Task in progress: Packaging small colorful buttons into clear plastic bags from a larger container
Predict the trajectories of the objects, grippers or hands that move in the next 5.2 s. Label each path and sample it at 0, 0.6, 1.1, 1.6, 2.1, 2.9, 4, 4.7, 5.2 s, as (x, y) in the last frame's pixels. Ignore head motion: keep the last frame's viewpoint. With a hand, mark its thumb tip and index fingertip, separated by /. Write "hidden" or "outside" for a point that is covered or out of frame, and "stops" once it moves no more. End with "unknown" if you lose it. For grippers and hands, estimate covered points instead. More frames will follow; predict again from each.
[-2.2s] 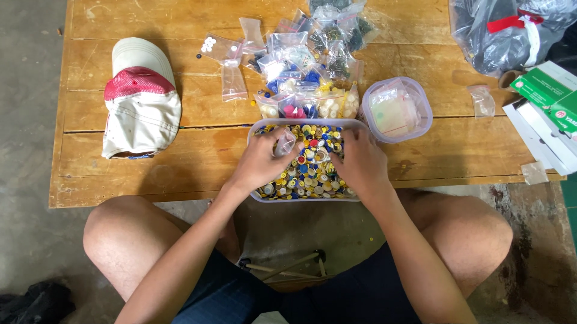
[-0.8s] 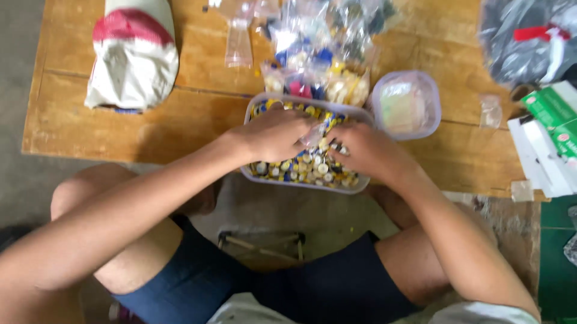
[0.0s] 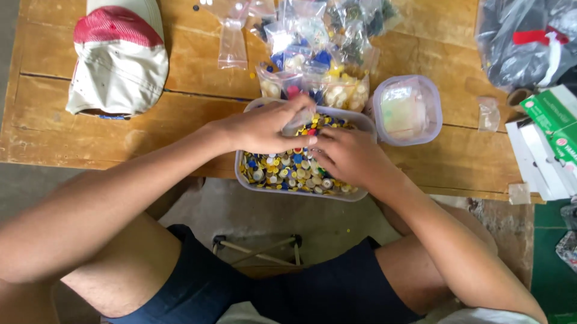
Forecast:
small clear zip bag: (299, 120) (296, 118) (291, 142) (295, 158) (297, 165) (297, 141) (295, 162) (290, 145) (296, 142)
left hand: (308, 137)/(310, 115) (310, 129)/(312, 102) (287, 148)/(296, 137) (295, 168)/(294, 161) (290, 178)/(297, 158) (296, 159)/(303, 147) (290, 167)/(288, 174) (282, 150)/(290, 146) (287, 143)/(294, 139)
right hand: (312, 153)/(315, 150) (293, 164)/(281, 153) (298, 180)/(295, 154) (305, 190)/(301, 162) (304, 176)/(302, 157) (329, 161)/(314, 142) (315, 190)/(331, 127) (306, 155)/(319, 130) (311, 152)/(312, 128)

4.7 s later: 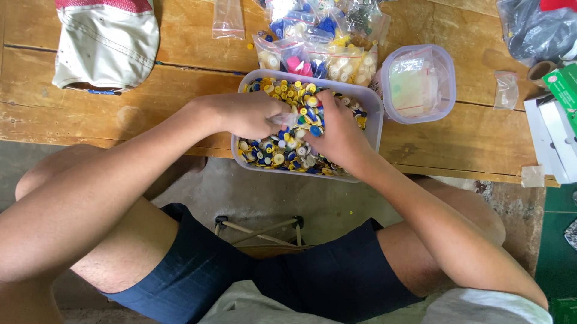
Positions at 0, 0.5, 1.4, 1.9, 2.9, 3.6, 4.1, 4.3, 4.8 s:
small clear zip bag: (285, 119) (291, 115) (293, 115) (290, 110) (284, 108) (274, 128) (278, 110) (280, 113) (287, 104)
left hand: (276, 124)/(285, 121) (281, 116)/(289, 112) (285, 111)/(301, 109) (280, 106)/(299, 101) (288, 108)/(287, 111) (266, 127)/(267, 131) (262, 110)/(284, 102) (264, 115)/(287, 98) (272, 110)/(297, 90)
right hand: (303, 130)/(317, 102) (307, 125)/(309, 100) (348, 113)/(334, 94) (325, 99)/(322, 103) (316, 113)/(298, 111) (304, 136)/(298, 124) (336, 127)/(332, 118) (338, 117)/(339, 104) (330, 116)/(325, 111)

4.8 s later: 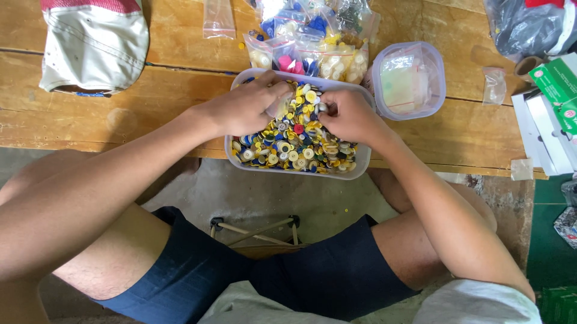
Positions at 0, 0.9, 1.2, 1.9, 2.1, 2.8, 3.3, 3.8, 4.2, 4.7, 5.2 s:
small clear zip bag: (279, 103) (278, 96) (274, 96) (270, 79) (276, 85) (283, 74) (279, 66) (282, 69) (278, 69) (275, 69) (280, 69)
left hand: (265, 109)/(290, 89) (263, 106)/(292, 81) (263, 107)/(279, 92) (266, 95)/(290, 68) (281, 102)/(291, 86) (302, 100)/(298, 52) (300, 87)/(288, 64) (296, 81)/(300, 74) (278, 73)/(272, 36) (279, 87)/(283, 60) (276, 90)/(282, 66)
right hand: (323, 114)/(318, 109) (332, 101)/(324, 92) (330, 108)/(325, 97) (278, 134)/(270, 124) (258, 163)/(242, 142) (260, 151)/(258, 140) (260, 166)/(271, 152) (253, 178)/(244, 164) (267, 150)/(279, 133) (310, 127)/(319, 132) (289, 165)/(280, 142)

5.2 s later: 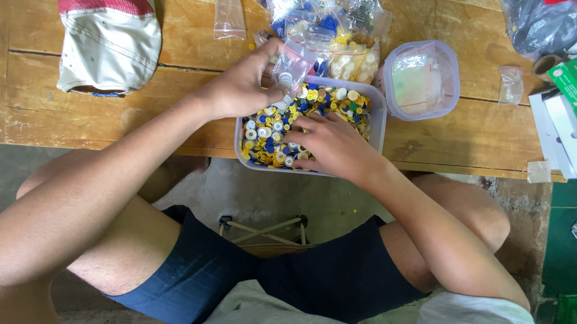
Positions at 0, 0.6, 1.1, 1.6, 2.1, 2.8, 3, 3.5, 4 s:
small clear zip bag: (290, 69) (290, 69) (278, 47) (278, 43) (275, 51) (280, 93) (281, 91) (282, 90) (284, 80)
left hand: (286, 91)/(292, 67) (294, 93)/(293, 67) (295, 70)/(293, 59) (296, 59)/(289, 49) (292, 66)/(289, 55) (281, 102)/(285, 94) (280, 101)/(289, 92) (289, 101)/(298, 97) (289, 97)/(291, 96)
right hand: (297, 166)/(289, 142) (281, 162)/(269, 151) (276, 136)/(269, 103) (287, 156)/(268, 140) (300, 132)/(295, 122) (320, 113)/(324, 95) (314, 108)/(314, 94) (306, 123)/(298, 117) (320, 113)/(306, 107)

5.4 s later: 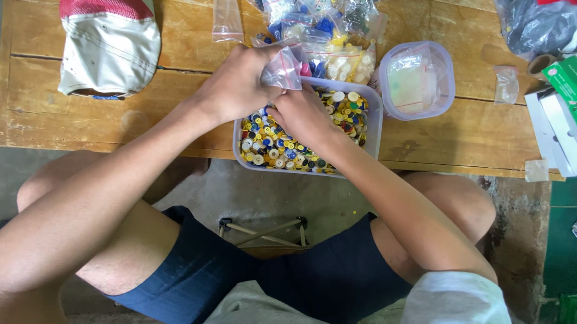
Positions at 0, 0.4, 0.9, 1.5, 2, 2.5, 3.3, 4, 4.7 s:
small clear zip bag: (281, 70) (280, 60) (284, 59) (281, 81) (300, 108) (302, 105) (269, 47) (284, 74) (306, 112)
left hand: (278, 89)/(301, 56) (272, 76)/(280, 65) (279, 78)/(286, 58) (283, 101)/(293, 74) (302, 125)/(301, 99) (307, 121)/(303, 93) (301, 60)/(275, 43) (291, 97)/(288, 74) (316, 130)/(309, 109)
right hand: (268, 111)/(271, 101) (265, 104)/(272, 99) (261, 109)/(266, 105) (294, 105)/(291, 98) (325, 117)/(322, 108) (334, 109)/(316, 92) (295, 92)/(287, 92) (297, 112)/(297, 114) (323, 110)/(323, 105)

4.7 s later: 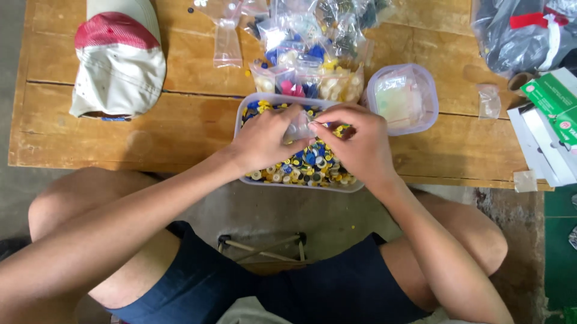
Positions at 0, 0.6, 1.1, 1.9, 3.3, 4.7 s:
small clear zip bag: (299, 127) (293, 100) (268, 99) (266, 86) (287, 132) (287, 108)
left hand: (308, 143)/(302, 124) (306, 117)/(299, 100) (286, 86)/(284, 82) (262, 65)/(280, 63) (295, 106)/(302, 121) (299, 110)/(300, 107)
right hand: (314, 124)/(314, 120) (326, 99)/(322, 96) (322, 129)/(323, 124) (342, 131)/(340, 128) (328, 135)/(326, 131) (323, 112)/(316, 111)

